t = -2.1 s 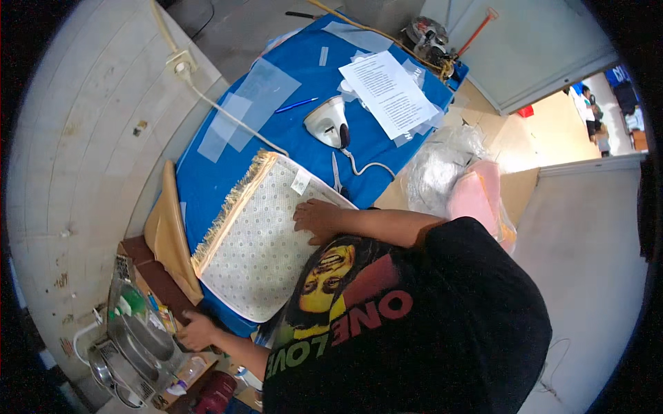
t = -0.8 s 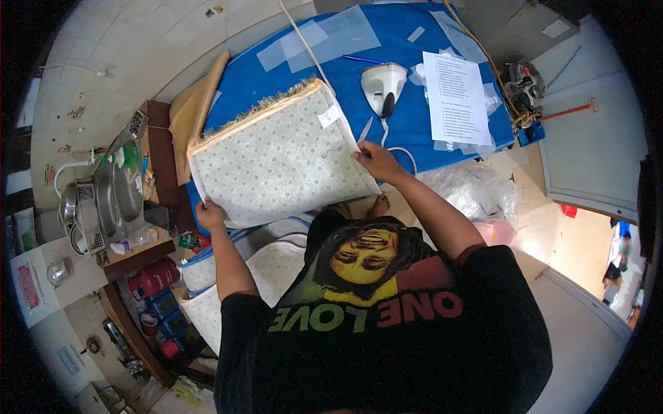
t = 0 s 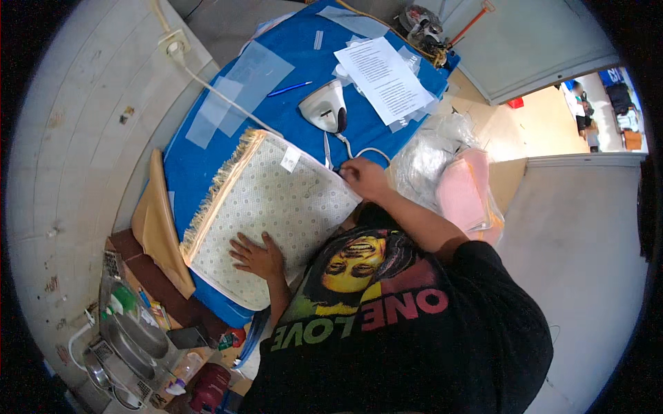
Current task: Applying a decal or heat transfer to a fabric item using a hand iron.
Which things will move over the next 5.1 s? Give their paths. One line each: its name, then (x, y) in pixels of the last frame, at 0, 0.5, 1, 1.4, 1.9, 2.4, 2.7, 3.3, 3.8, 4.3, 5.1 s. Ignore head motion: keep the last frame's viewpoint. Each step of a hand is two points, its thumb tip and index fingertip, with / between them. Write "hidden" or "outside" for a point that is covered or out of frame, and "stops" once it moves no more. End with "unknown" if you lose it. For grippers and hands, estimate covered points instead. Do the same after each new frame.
colorful name transfer decal: hidden (419, 69) (412, 52) (419, 51) (426, 16) (245, 228) (274, 177) (282, 182) (271, 191) (253, 220) (247, 215)
left hand: (265, 235)/(239, 234) (259, 241)/(232, 240) (258, 244)/(232, 245) (260, 237)/(234, 239) (266, 237)/(240, 238) (250, 244)/(249, 239) (253, 240)/(252, 241) (276, 247)/(264, 245) (286, 231)/(278, 231) (237, 252)/(232, 242) (217, 278)/(217, 283)
right hand: (350, 168)/(349, 165) (418, 61)/(422, 63) (418, 53)/(418, 52) (428, 43)/(425, 41) (440, 26)/(439, 7) (263, 231)/(253, 225) (277, 172)/(283, 148) (278, 158)/(286, 152) (272, 161)/(278, 157) (285, 183)/(294, 178) (325, 173)/(329, 165)

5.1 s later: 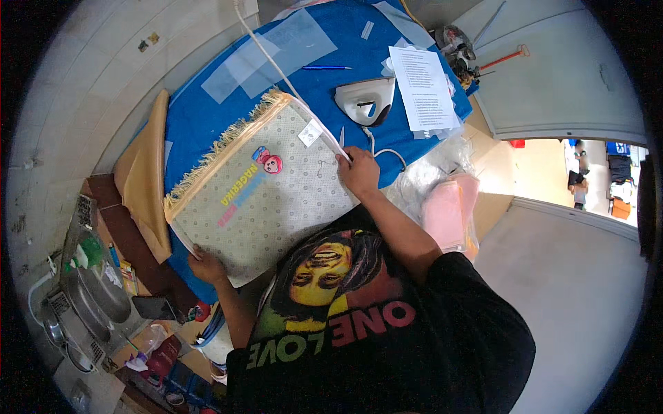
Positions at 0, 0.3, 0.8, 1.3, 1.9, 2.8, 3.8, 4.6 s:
blue pen: (326, 67) (326, 67) (326, 67) (331, 66) (446, 83) stops
left hand: (196, 244)/(194, 250) (262, 222)/(232, 210) (256, 226)/(231, 219) (252, 228)/(229, 222) (248, 234)/(227, 228) stops
right hand: (339, 159)/(345, 152) (349, 175)/(353, 165) (342, 65)/(338, 61) (343, 68)/(339, 64) (426, 83)/(426, 80) (427, 79)/(430, 82) (429, 79)/(433, 82) (434, 80)/(436, 82)

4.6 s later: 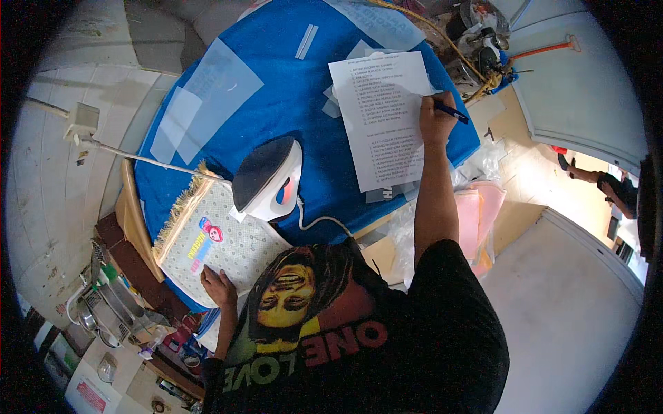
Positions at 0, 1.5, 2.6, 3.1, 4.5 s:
blue pen: (448, 110) (444, 127) (382, 142) stops
left hand: (220, 271)/(203, 266) (229, 264)/(209, 260) (228, 266)/(213, 257) (226, 269)/(209, 264) (245, 261)/(226, 249)
right hand: (426, 97)/(429, 101) (439, 115)/(436, 98) (250, 213)/(259, 210) (254, 220)/(257, 213) (298, 233)/(299, 227)

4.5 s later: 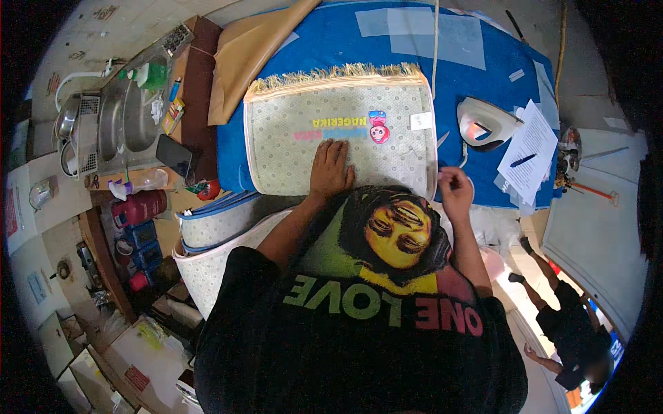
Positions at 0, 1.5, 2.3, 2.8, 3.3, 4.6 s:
blue pen: (523, 160) (516, 158) (527, 176) (538, 183) (545, 195) (545, 193)
left hand: (350, 167)/(344, 142) (336, 166)/(333, 140) (331, 167)/(327, 141) stops
right hand: (438, 175)/(441, 171) (518, 163)/(518, 153) (519, 181)/(523, 181) (529, 184)/(527, 184) (538, 193)/(537, 190) (538, 191)/(536, 187)

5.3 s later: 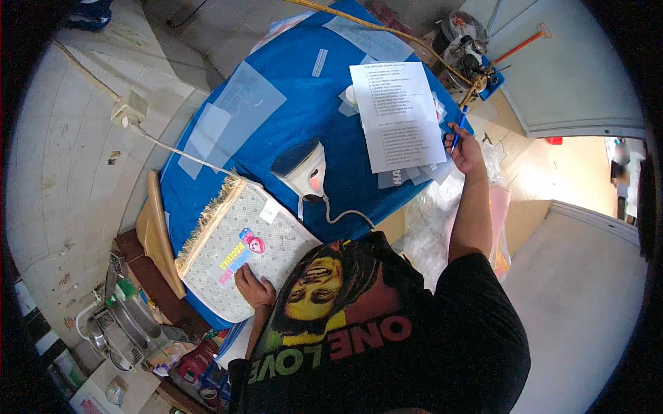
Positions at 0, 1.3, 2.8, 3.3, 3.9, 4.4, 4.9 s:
colorful name transfer decal: (239, 254) (239, 254) (239, 254) (239, 254) (239, 254) (238, 263) (234, 268)
blue pen: (459, 128) (431, 96) (368, 152) stops
left hand: (262, 277)/(244, 264) (263, 277)/(244, 264) (234, 285)/(214, 286) (206, 278)/(206, 282) (196, 286)/(193, 290) (257, 279)/(240, 268) (265, 278)/(245, 265)
right hand: (455, 126)/(448, 125) (413, 88)/(418, 89) (282, 246)/(268, 236) (284, 247)/(270, 238) (282, 249)/(268, 243) (283, 249)/(268, 240) (297, 237)/(287, 223)

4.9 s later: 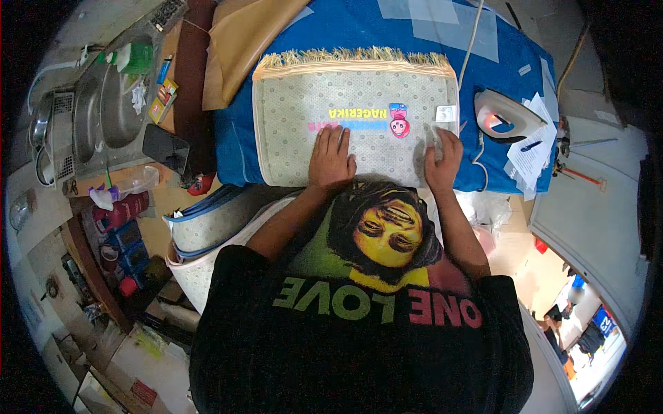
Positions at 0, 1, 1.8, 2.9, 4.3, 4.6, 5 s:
white electric iron: (506, 116) (506, 116) (506, 116) (390, 116) (375, 124) (377, 121) (364, 119)
right hand: (432, 148)/(439, 131) (406, 142)/(409, 125) (484, 141)/(502, 150) (385, 99)/(404, 103) (365, 114)/(384, 103) (366, 112)/(389, 101) (352, 109)/(377, 102)

